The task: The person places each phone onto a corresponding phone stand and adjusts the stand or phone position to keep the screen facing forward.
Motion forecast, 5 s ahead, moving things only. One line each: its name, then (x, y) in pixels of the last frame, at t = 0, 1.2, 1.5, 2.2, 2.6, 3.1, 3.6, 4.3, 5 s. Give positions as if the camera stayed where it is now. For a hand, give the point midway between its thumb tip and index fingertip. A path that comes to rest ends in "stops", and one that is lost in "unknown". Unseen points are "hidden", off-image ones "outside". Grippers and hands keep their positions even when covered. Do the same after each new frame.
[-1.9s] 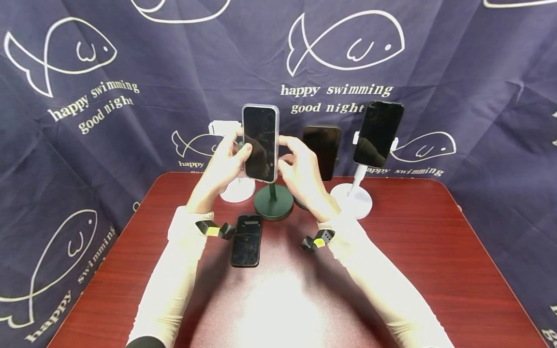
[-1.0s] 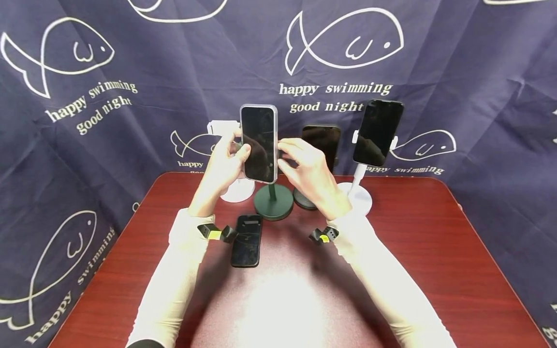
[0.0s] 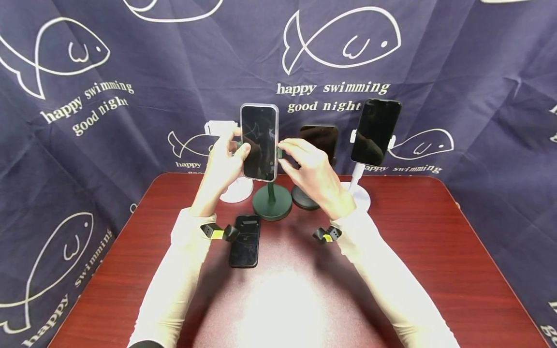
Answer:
right hand: (284, 151) (284, 136) (284, 137) (283, 137) (283, 138) (283, 137) (283, 138) (285, 139) (285, 143)

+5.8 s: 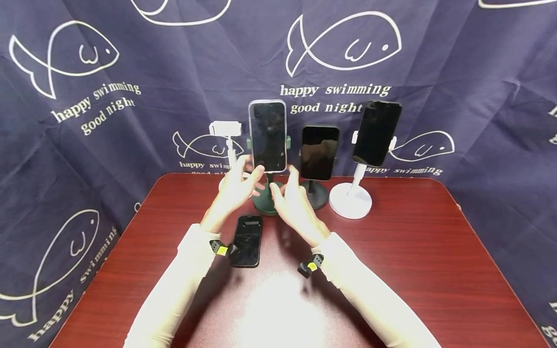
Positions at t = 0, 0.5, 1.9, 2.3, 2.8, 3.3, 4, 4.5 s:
black phone: (247, 241) (247, 241) (247, 241) (247, 241) (247, 241) (249, 248) (250, 256) (251, 258)
white phone stand: (232, 162) (232, 162) (234, 162) (231, 165) (227, 173) (228, 179) (227, 185) (222, 188)
left hand: (264, 162) (260, 181) (218, 121) (216, 127) (213, 137) (215, 143) (213, 149) (209, 153)
right hand: (284, 175) (272, 192) (241, 209) (243, 212) (243, 220) (245, 227) (244, 237) (243, 240)

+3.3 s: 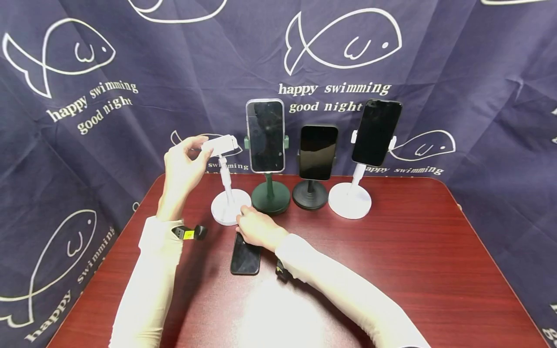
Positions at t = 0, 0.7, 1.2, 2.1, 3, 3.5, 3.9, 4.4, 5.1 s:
black phone: (246, 248) (248, 257) (249, 259) (248, 256) (250, 256) (250, 255) (249, 256) (253, 262) (254, 253)
white phone stand: (225, 179) (224, 185) stops
left hand: (213, 143) (211, 149) (206, 153) (211, 198) (248, 230) (254, 232) (255, 236) (257, 241) (258, 227)
right hand: (243, 227) (242, 237) (241, 241) (253, 252) (270, 268) (263, 275) (263, 276) (265, 280) (264, 272)

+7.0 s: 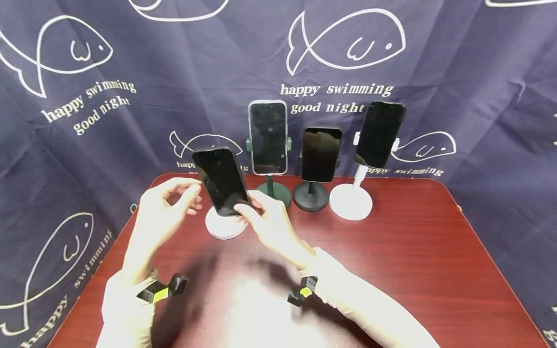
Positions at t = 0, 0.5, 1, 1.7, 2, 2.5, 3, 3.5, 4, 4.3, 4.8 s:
black phone: (222, 181) (216, 165) (217, 159) (212, 158) (212, 157) (207, 160) (204, 163) stops
white phone stand: (225, 222) (225, 222) (226, 198) (230, 196) (231, 196) (230, 198) (231, 200) stops
left hand: (205, 188) (194, 168) (206, 158) (210, 159) (210, 156) (203, 161) stops
right hand: (240, 205) (234, 187) (233, 183) (230, 181) (227, 178) (223, 183) (230, 168) stops

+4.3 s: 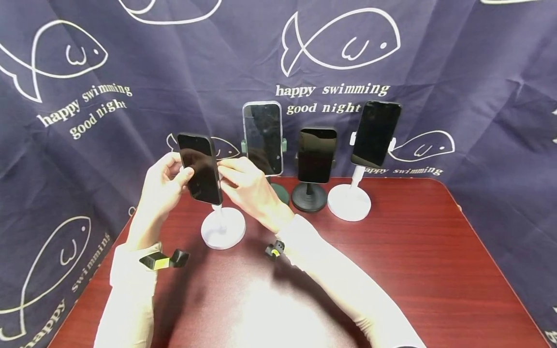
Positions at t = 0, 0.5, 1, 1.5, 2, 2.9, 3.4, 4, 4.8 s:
left hand: (196, 170) (198, 167) (196, 166) (195, 165) (200, 163) stops
right hand: (221, 172) (225, 172) (226, 171) (225, 165) (228, 157) stops

